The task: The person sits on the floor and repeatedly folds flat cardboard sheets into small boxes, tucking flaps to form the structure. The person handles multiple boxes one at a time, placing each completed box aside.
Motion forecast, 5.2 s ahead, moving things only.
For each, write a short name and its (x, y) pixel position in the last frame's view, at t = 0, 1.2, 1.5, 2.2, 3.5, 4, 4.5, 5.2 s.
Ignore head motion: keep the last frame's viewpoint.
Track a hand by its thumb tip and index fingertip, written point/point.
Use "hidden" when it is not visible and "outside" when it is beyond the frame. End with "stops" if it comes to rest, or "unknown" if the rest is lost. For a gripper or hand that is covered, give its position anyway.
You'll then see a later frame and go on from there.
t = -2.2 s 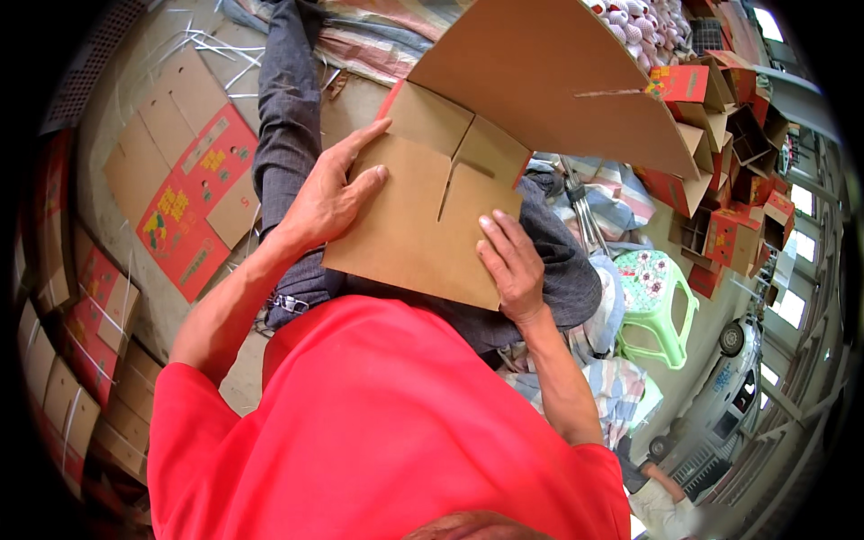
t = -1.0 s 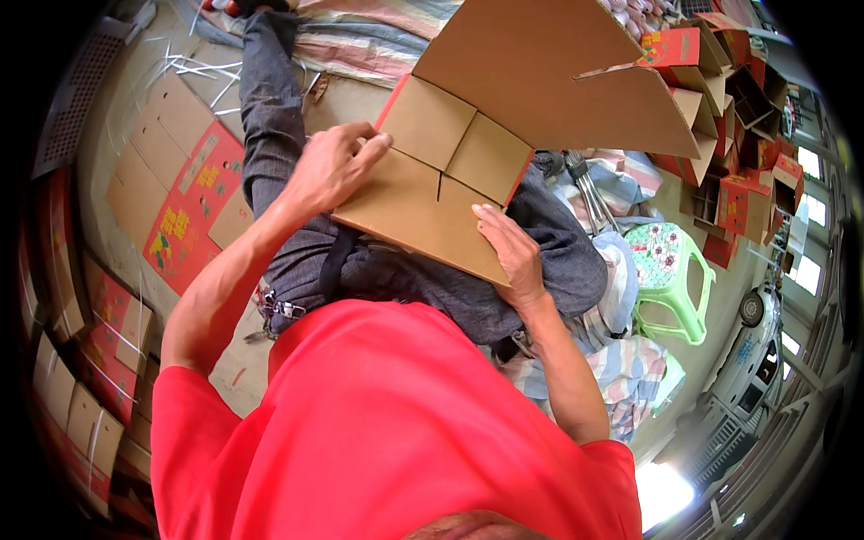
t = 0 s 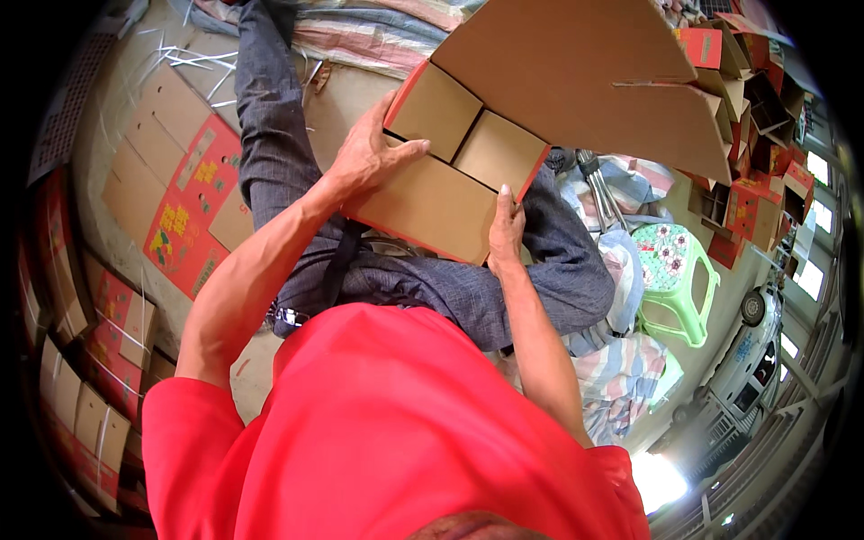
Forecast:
red and brown cardboard box: (450, 162) (443, 158) (445, 198) (455, 152) (433, 158) (416, 184) (419, 191) (418, 212)
left hand: (423, 146)/(398, 93) (345, 68)/(388, 77) (370, 202)/(370, 147) (445, 102)/(440, 74) (392, 112)/(397, 88) (385, 150)/(391, 127) (418, 111)/(464, 57) (407, 176)/(436, 140)
right hand: (501, 190)/(498, 185) (475, 172)/(497, 152) (486, 186)/(500, 167) (480, 183)/(489, 162) (501, 170)/(498, 156) (514, 147)/(527, 85) (500, 165)/(502, 114) (493, 208)/(501, 164)

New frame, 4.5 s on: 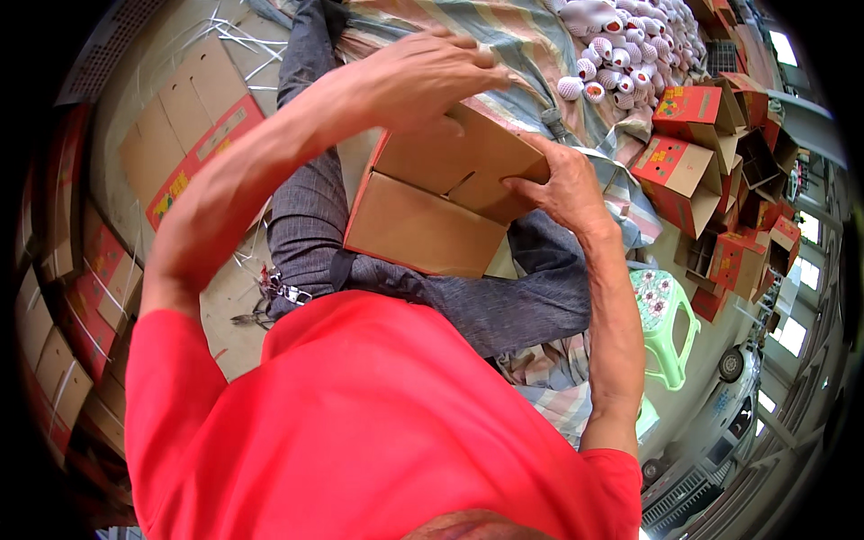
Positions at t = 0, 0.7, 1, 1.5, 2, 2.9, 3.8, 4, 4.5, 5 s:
red and brown cardboard box: (439, 192) (434, 212) (442, 208) (444, 194) (462, 182) (428, 144) (417, 153) (424, 146) (461, 93) (119, 153)
left hand: (454, 119)/(500, 82) (431, 177)/(461, 151) (426, 200)/(462, 161) (438, 212)/(475, 155) (397, 129)/(376, 119) (419, 230)/(422, 220) (388, 161)/(395, 142) (392, 154)/(402, 136) (417, 208)/(431, 181) (383, 219)/(387, 203)
right hand: (511, 182)/(518, 139) (500, 220)/(513, 180) (466, 231)/(485, 185) (475, 163)/(496, 134) (527, 163)/(549, 145) (551, 177)/(543, 165) (481, 179)/(485, 160) (483, 172)/(485, 160) (511, 148)/(504, 162) (246, 100)/(259, 107)

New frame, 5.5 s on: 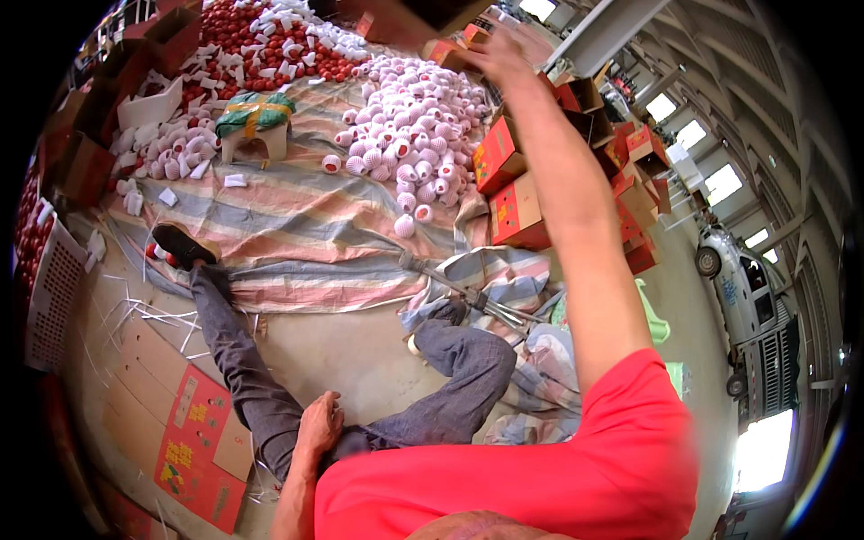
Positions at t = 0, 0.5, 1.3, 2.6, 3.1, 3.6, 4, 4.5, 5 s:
red and brown cardboard box: (175, 421) (175, 421) (179, 425) (101, 378) (261, 246) (332, 263) (450, 287) (433, 301) (338, 360)
left hand: (339, 412)/(336, 398) (288, 413)/(283, 397) (248, 491)/(244, 491) (87, 445)/(87, 435) (100, 385)/(88, 361) (126, 305)/(134, 297) (272, 262)/(267, 249) (398, 267)/(394, 221) (432, 378)/(427, 328)
right hand: (436, 71)/(434, 76) (374, 281)/(372, 271) (334, 324)/(328, 310) (351, 312)/(345, 299) (462, 194)/(452, 191) (531, 226)/(502, 222) (599, 196)/(567, 201) (549, 139)/(530, 140) (434, 229)/(429, 227)

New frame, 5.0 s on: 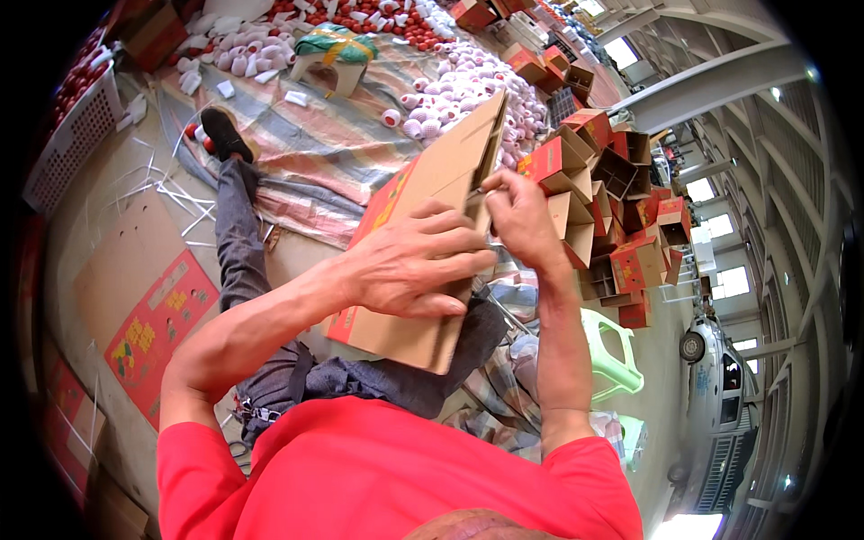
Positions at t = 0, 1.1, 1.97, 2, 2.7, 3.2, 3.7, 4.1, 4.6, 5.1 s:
red and brown cardboard box: (419, 236) (401, 236) (396, 257) (395, 257) (390, 282) (387, 276) (376, 294) (372, 293) (358, 284) (357, 282)
left hand: (466, 309)/(478, 262) (354, 263)/(356, 238) (423, 258)/(410, 241) (424, 258)/(410, 242) (374, 302)/(391, 267) (373, 295)/(373, 270) (368, 269)/(375, 242) (337, 273)/(332, 236) (317, 263)/(303, 233) (295, 378)/(303, 341)
right hand: (496, 191)/(490, 189) (502, 137)/(476, 131) (407, 222)/(402, 207) (401, 233)/(396, 215) (426, 268)/(424, 262) (444, 248)/(436, 234) (382, 295)/(379, 268) (387, 290)/(422, 256) (379, 288)/(407, 259) (380, 286)/(411, 258)

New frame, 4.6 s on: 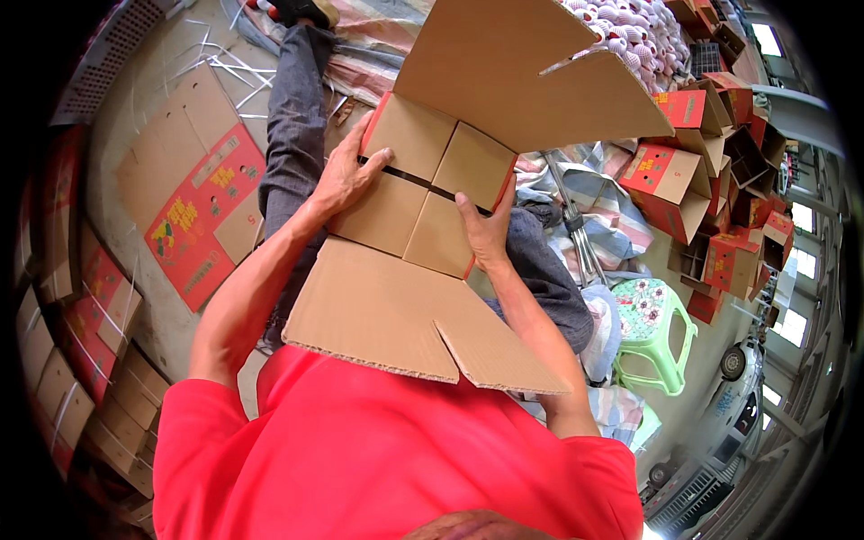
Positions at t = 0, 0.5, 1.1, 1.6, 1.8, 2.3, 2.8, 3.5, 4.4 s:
red and brown cardboard box: (432, 186) (426, 192) (434, 212) (427, 217) (429, 217) (442, 213) (447, 205) (444, 201) (438, 198)
left hand: (383, 153)/(372, 113) (310, 322)/(331, 271) (351, 223)/(348, 177) (335, 245)/(353, 209) (336, 244)/(355, 211) (374, 205)/(387, 190) (415, 149)/(408, 140) (426, 135)/(429, 103) (408, 141)/(391, 119)
right hand: (457, 197)/(501, 168) (459, 195)/(507, 168) (496, 233)/(544, 214) (460, 282)/(459, 275) (461, 282)/(460, 273) (476, 271)/(475, 260) (481, 252)/(489, 236) (491, 238)/(519, 223) (490, 214)/(492, 203)

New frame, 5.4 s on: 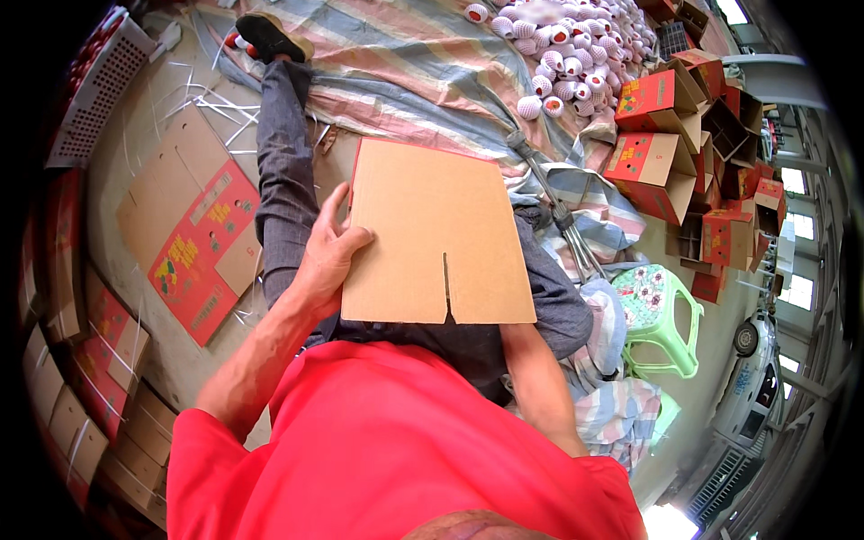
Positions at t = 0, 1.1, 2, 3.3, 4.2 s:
red and brown cardboard box: (432, 229) (430, 190) (414, 201) (416, 231) (416, 230)
left hand: (372, 236)/(374, 203) (426, 124)/(422, 93) (386, 155)/(392, 131) (430, 192)/(456, 170) (419, 255)/(443, 196)
right hand: (469, 260)/(474, 241) (465, 215)/(473, 202) (489, 203)/(523, 176) (479, 217)/(479, 180) (416, 247)/(447, 201)

